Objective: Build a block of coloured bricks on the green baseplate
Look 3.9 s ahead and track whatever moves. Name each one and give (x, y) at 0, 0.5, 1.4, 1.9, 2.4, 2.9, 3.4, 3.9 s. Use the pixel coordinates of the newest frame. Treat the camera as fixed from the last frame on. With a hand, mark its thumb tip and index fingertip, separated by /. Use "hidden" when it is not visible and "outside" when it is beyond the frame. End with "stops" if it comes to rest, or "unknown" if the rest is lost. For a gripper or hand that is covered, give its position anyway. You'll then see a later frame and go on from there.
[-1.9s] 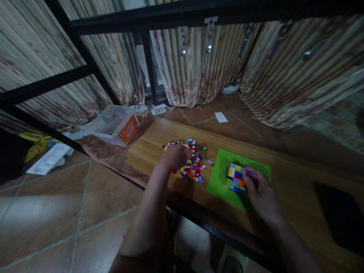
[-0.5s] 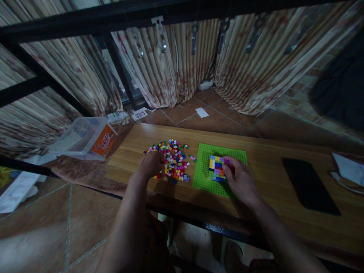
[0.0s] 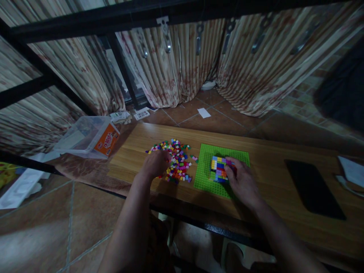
left hand: (167, 164)/(170, 161) (171, 163)/(173, 162) (211, 173)/(208, 174) (213, 170)/(210, 173) stops
right hand: (227, 166)/(224, 159) (227, 167)/(224, 159) (223, 173)/(216, 168) (222, 171)/(216, 167) (219, 169)/(218, 160) stops

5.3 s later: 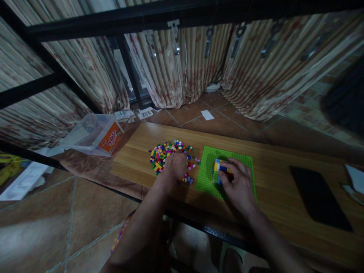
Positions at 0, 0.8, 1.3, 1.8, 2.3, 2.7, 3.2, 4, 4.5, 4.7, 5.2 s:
left hand: (184, 164)/(186, 164) (210, 174)/(211, 177) (214, 172)/(214, 176) (214, 173)/(214, 176) (216, 174)/(215, 175) (216, 174)/(214, 174) (217, 169)/(212, 176) (198, 152)/(196, 161) (164, 133)/(166, 140) (135, 128)/(141, 133) (119, 132)/(124, 134)
right hand: (222, 172)/(220, 165) (224, 171)/(220, 166) (222, 174)/(217, 170) (224, 172)/(218, 169) (222, 173)/(218, 169) (221, 173)/(218, 168) (247, 161)/(242, 160) (240, 164)/(237, 161) (196, 183)/(190, 180) (193, 185)/(189, 182) (173, 166)/(174, 165)

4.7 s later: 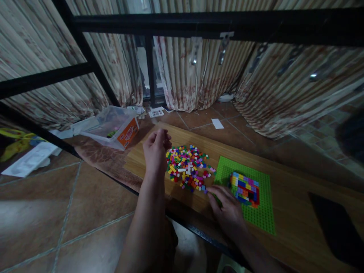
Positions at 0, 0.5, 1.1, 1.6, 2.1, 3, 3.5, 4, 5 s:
long white brick: (182, 171) (182, 171) (181, 171) (186, 167) (222, 204) (236, 190) (237, 191) (236, 191) (235, 187)
left hand: (165, 128)/(168, 134) (149, 130)/(151, 132) (145, 131)/(147, 133) (155, 130)/(154, 132) (225, 160)/(221, 163) (232, 186)/(227, 193) (236, 188)/(230, 192) (236, 188)/(230, 194) (195, 173)/(201, 174)
right hand: (210, 194)/(205, 191) (189, 171)/(189, 170) (184, 171)/(182, 169) (188, 169)/(185, 169) (230, 208)/(219, 202) (243, 193)/(239, 193) (243, 192)/(242, 191) (242, 189)/(247, 188) (251, 189)/(249, 186)

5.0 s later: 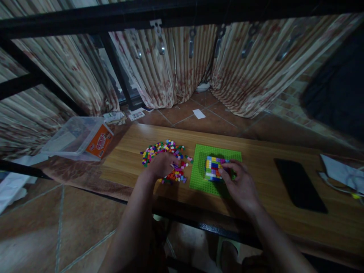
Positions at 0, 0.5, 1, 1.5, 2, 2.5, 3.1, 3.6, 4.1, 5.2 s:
small lilac brick: (172, 165) (177, 163) (208, 165) (216, 177) (228, 170) (218, 174) (213, 176) (217, 175) (217, 175) hidden
left hand: (172, 167)/(179, 167) (177, 164)/(180, 166) (211, 169)/(211, 167) (220, 177)/(220, 171) (210, 165)/(210, 163) (209, 174)/(207, 170) (209, 178)/(207, 170) (217, 172)/(207, 165) (217, 173)/(208, 165) (219, 176)/(207, 169)
right hand: (221, 169)/(221, 167) (227, 167)/(225, 165) (225, 171)/(221, 167) (218, 179)/(211, 177) (229, 173)/(224, 173) (220, 175)/(220, 178) (215, 177)/(218, 182) (216, 177)/(218, 180) (215, 181)/(217, 179) (218, 180)/(218, 182)

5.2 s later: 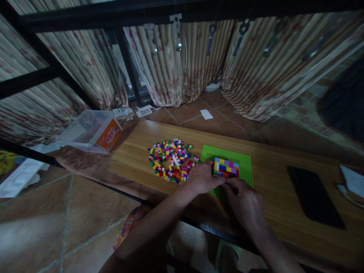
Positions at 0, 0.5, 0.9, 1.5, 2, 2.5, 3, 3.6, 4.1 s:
small purple brick: hidden hidden hidden (191, 177) (224, 179) stops
left hand: (227, 179)/(215, 170) (224, 179)/(214, 167) (189, 171)/(191, 172) (191, 180)/(193, 183) (223, 182)/(226, 181) (226, 181)/(229, 179) (225, 180)/(229, 176) (224, 179)/(232, 171) (225, 181)/(234, 168)
right hand: (226, 183)/(225, 184) (226, 184)/(225, 184) (223, 184)/(221, 185) (215, 188)/(212, 192) (246, 176)/(242, 177) (247, 177)/(242, 178) (235, 179)/(235, 180) (230, 177)/(236, 181) (248, 167)/(241, 178)

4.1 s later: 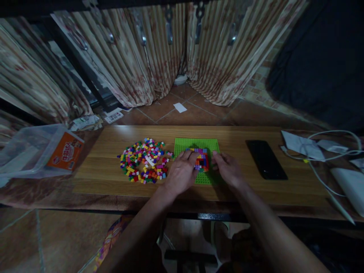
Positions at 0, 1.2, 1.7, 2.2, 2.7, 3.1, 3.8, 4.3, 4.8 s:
small magenta brick: hidden hidden hidden hidden hidden hidden (194, 169) (204, 165) (202, 167)
left hand: (196, 169)/(201, 156) (197, 168)/(198, 156) (161, 166)/(161, 168) (158, 167)/(160, 169) (158, 164)/(161, 166) (160, 163)/(161, 165) (197, 165)/(192, 169) (189, 160)/(189, 163) (189, 161)/(188, 164)
right hand: (212, 152)/(210, 163) (198, 167)/(204, 160) (200, 162)/(204, 159) (208, 154)/(205, 159) (211, 152)/(208, 157) (211, 152)/(208, 155) (200, 171)/(193, 168) (206, 166)/(204, 166) (203, 167)/(202, 169)

